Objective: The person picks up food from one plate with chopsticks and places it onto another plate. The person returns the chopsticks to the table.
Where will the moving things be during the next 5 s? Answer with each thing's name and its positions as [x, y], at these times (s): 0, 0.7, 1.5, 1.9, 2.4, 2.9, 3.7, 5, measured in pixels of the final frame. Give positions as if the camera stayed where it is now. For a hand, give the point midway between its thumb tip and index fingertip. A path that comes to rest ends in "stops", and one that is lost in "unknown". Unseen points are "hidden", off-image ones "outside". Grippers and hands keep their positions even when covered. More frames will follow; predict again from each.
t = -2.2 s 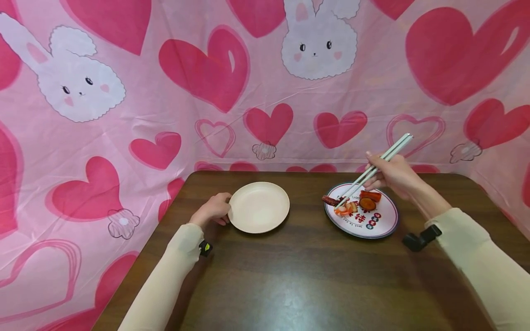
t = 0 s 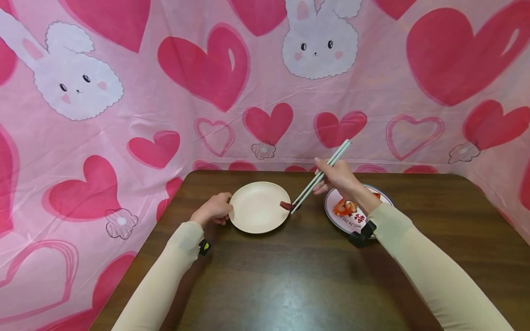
pale green chopsticks: [320, 176] [305, 179] [292, 183] [286, 188] stops
dark red octopus tentacle: [287, 206] [274, 210] [262, 215] [259, 217] [257, 217] [255, 217] stops
right hand: [317, 168] [299, 172] [286, 177] [282, 180] stops

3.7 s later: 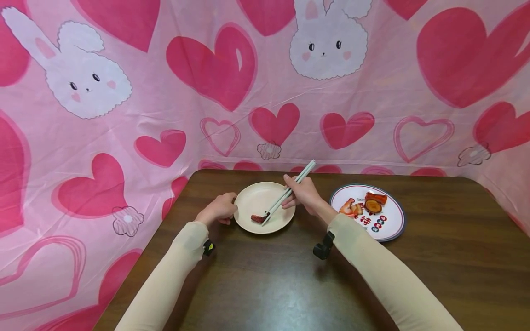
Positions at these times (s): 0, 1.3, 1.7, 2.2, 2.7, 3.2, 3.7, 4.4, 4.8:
pale green chopsticks: [289, 191] [291, 191] [298, 185] [302, 186] [307, 186] [322, 184] [336, 182] [366, 181] [384, 181]
right hand: [285, 183] [287, 183] [292, 179] [297, 178] [303, 178] [318, 174] [332, 172] [362, 171] [380, 173]

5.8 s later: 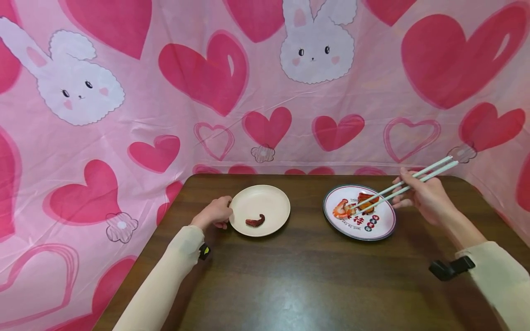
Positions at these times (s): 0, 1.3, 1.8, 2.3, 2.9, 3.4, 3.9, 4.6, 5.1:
pale green chopsticks: [403, 186] [419, 191] [422, 193] [420, 194] stops
right hand: [401, 178] [413, 184] [414, 186] [413, 187] [410, 188] [410, 189] [410, 187] stops

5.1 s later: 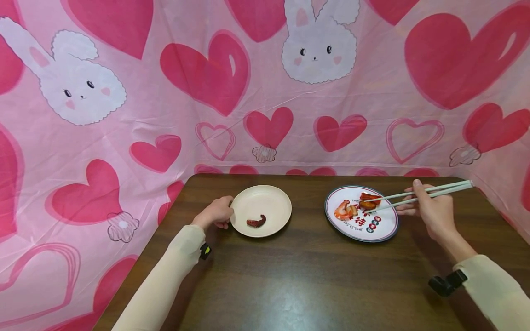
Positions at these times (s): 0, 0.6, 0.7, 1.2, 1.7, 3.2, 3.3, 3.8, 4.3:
pale green chopsticks: [419, 195] [420, 194] [420, 194] [421, 193] [422, 193] [406, 184] [404, 184] [394, 182] [384, 180]
round orange-brown abalone: [369, 205] [370, 203] [370, 203] [371, 204] [370, 204] [361, 210] [360, 210] [353, 210] [346, 212]
right hand: [415, 186] [416, 186] [416, 186] [419, 185] [419, 184] [401, 179] [399, 179] [388, 176] [377, 175]

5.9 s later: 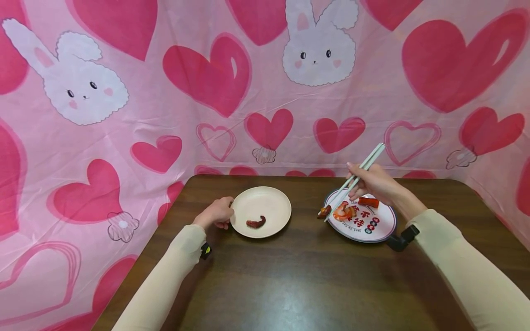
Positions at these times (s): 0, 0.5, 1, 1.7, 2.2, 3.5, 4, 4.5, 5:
pale green chopsticks: [354, 180] [346, 181] [337, 182] [324, 184] [316, 185] [305, 185] [302, 187] stops
round orange-brown abalone: [324, 212] [317, 212] [309, 214] [298, 217] [289, 216] [275, 211] stops
right hand: [349, 173] [341, 173] [333, 174] [320, 176] [312, 177] [301, 179] [298, 180] [296, 182] [295, 183]

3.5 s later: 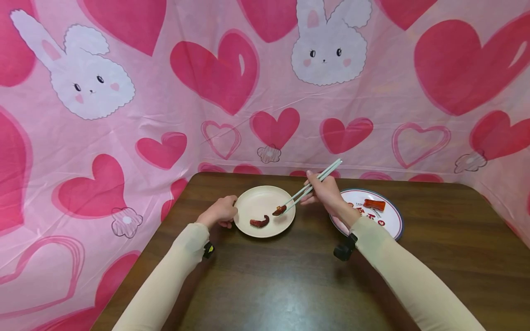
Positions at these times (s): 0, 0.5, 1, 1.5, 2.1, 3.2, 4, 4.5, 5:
pale green chopsticks: [311, 186] [308, 187] [307, 188] [307, 189] [309, 189] [313, 189] [315, 189] [325, 188] [343, 185]
right hand: [307, 179] [303, 181] [302, 183] [300, 184] [303, 183] [309, 184] [309, 182] [320, 182] [339, 178]

